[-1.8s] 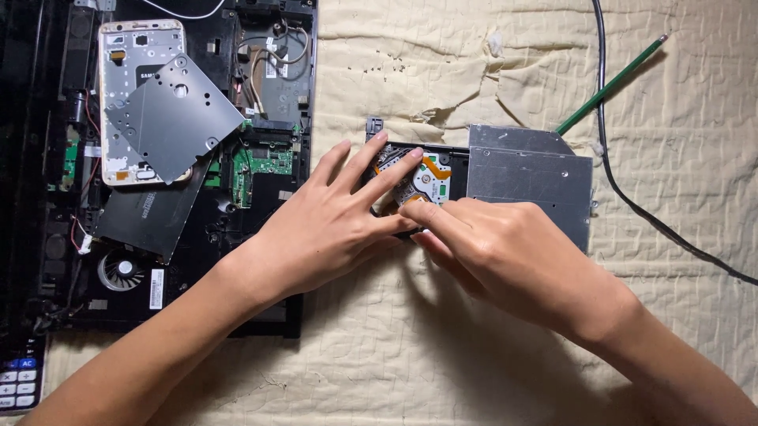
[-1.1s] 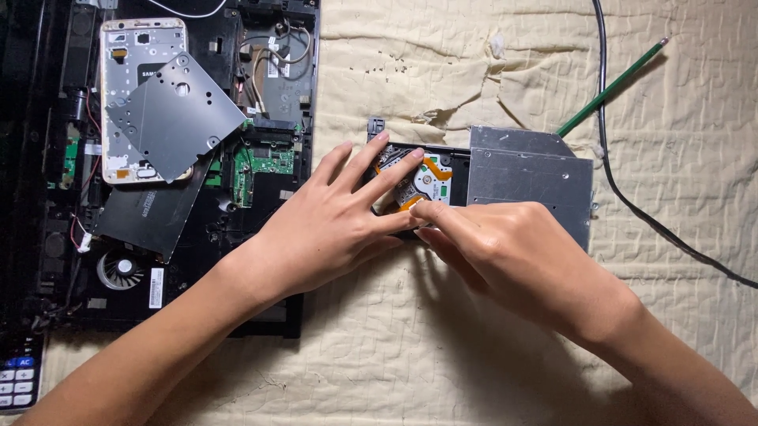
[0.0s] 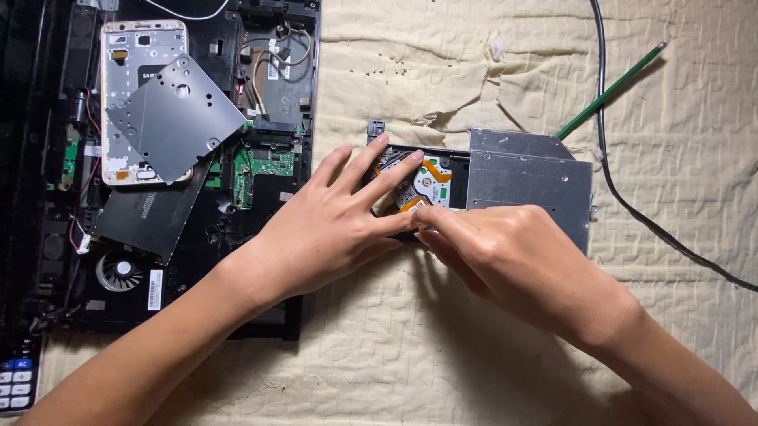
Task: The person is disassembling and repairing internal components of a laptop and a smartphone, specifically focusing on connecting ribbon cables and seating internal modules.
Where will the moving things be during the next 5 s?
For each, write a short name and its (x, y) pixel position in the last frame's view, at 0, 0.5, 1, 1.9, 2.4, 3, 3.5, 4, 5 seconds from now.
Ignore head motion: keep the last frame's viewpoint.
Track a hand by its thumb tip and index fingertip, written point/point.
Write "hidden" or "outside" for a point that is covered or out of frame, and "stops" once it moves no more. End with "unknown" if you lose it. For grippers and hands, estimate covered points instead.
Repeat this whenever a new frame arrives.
right hand: (429, 238)/(428, 234) (428, 239)/(426, 233) (428, 238)/(426, 232) (429, 237)/(425, 233) (427, 237)/(417, 232) (427, 236)/(410, 213) (431, 240)/(408, 216) (430, 237)/(419, 231) (434, 240)/(416, 229)

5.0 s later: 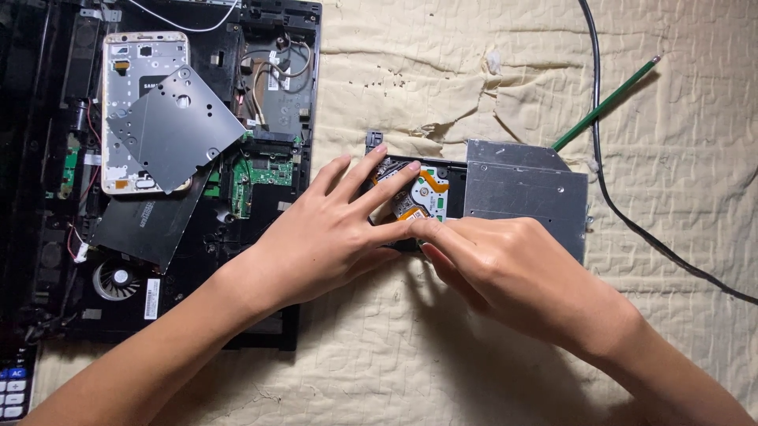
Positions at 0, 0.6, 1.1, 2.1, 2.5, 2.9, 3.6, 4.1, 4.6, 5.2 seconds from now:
small white screwdriver: (451, 220) (451, 220) (444, 227) (430, 241) (429, 240) (428, 240) (428, 242) (436, 239) (434, 240) (425, 236)
wide orange ribbon cable: (409, 214) (410, 214) (410, 213) (400, 228) stops
left hand: (389, 253)/(427, 219) (388, 253)/(428, 218) (389, 254)/(424, 216) (399, 259)/(403, 166) stops
right hand: (431, 252)/(413, 240) (431, 249)/(414, 242) (429, 251)/(407, 238) (426, 249)/(409, 224) (423, 236)/(419, 223) (419, 245)/(408, 222) (411, 250)/(408, 225) (414, 248)/(413, 223) stops

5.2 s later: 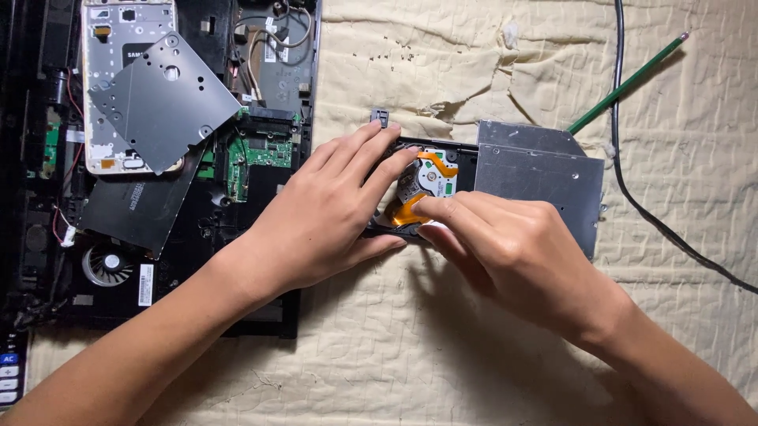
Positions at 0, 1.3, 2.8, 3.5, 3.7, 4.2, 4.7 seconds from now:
right hand: (424, 231)/(421, 214) (423, 234)/(416, 215) (425, 235)/(412, 214) (432, 233)/(404, 215) (422, 237)/(416, 218) (426, 231)/(412, 216) (426, 235)/(404, 208)

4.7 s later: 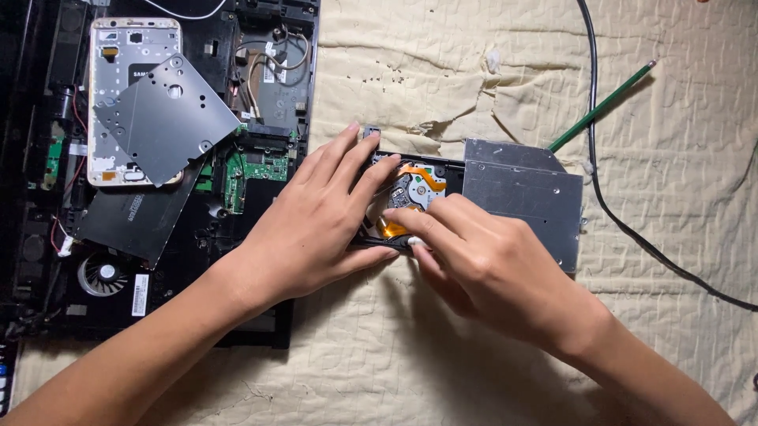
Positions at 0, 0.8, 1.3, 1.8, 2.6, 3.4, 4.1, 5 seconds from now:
right hand: (415, 245)/(394, 220) (404, 240)/(395, 234) (392, 242)/(389, 236) (398, 245)/(383, 230) (397, 235)/(397, 231) (396, 236)/(387, 228) (399, 236)/(390, 229) (392, 245)/(389, 236)

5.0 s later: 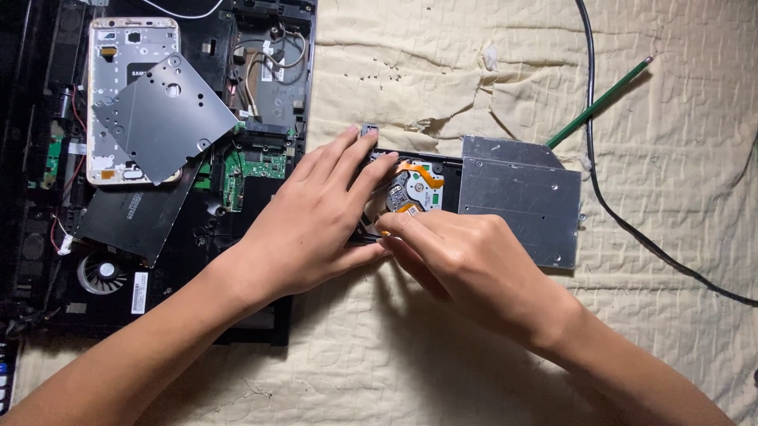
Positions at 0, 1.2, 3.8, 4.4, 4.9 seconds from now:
small white screwdriver: hidden hidden (408, 232) (433, 200) hidden
right hand: (390, 241)/(387, 232) (392, 232)/(381, 220) (398, 233)/(387, 213) (419, 208)/(410, 182) (371, 127)/(394, 139)

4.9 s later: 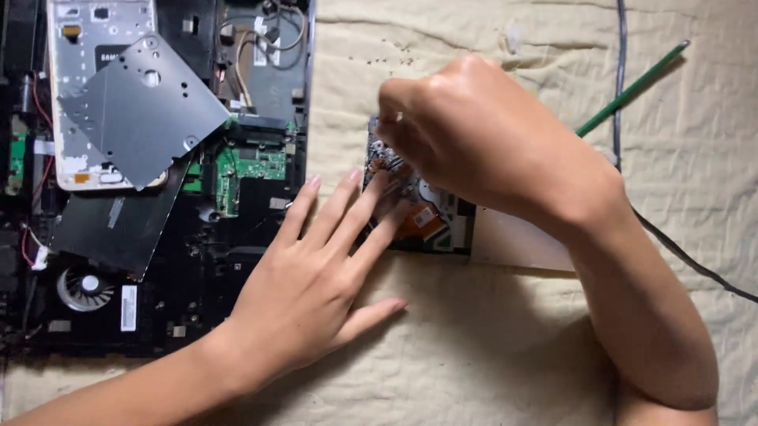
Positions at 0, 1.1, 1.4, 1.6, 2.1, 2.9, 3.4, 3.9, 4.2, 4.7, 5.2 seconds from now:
small white screwdriver: hidden hidden hidden hidden (370, 132) (393, 129) (394, 130) (396, 132) (395, 132) hidden hidden
right hand: (385, 120)/(412, 136) (382, 131)/(367, 100) (370, 116)/(377, 114) (378, 137)/(369, 115) (365, 143)/(376, 130) (389, 133)/(376, 123) (359, 130)/(375, 113) (386, 138)/(395, 144) (389, 140)/(398, 143) (386, 137)/(408, 147) (388, 137)/(422, 155)

